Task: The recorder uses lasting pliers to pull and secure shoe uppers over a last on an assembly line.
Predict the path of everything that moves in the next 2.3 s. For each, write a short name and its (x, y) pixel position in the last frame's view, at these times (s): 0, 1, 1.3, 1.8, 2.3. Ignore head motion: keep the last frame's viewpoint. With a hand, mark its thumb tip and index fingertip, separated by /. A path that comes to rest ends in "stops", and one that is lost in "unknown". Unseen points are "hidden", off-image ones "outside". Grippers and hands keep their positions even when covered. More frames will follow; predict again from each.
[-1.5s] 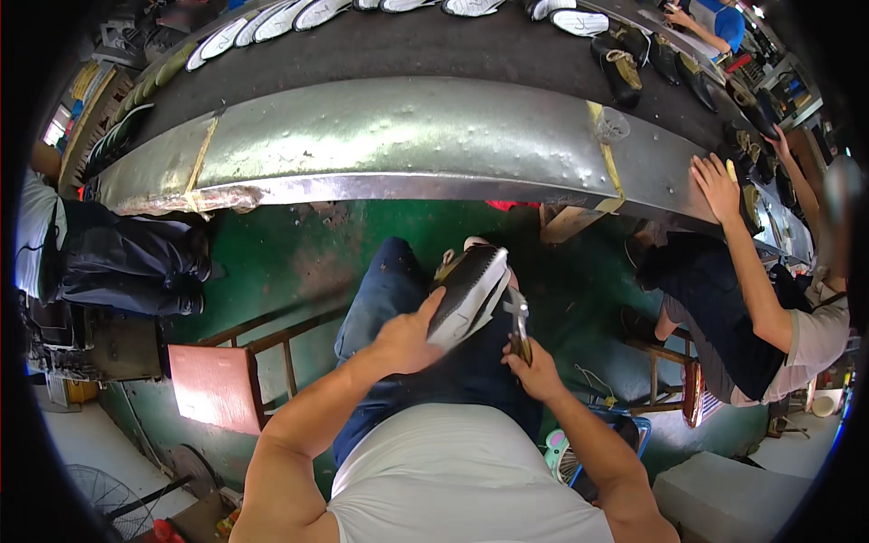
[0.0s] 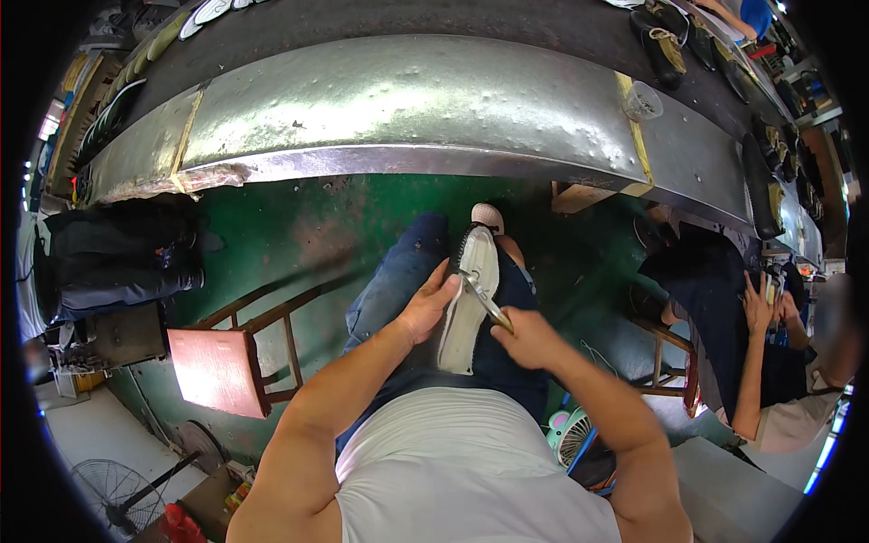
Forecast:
metal lasting pliers: (487, 303) (506, 311) (493, 302) (511, 318) (526, 286)
left hand: (453, 272)/(453, 261) (467, 307)/(457, 308) (457, 278)/(446, 259) (488, 282)/(471, 261) (488, 288)/(460, 263)
right hand: (494, 329)/(499, 322) (519, 339)/(525, 332) (501, 328)/(513, 324) (519, 340)/(504, 341) (526, 307)/(536, 319)

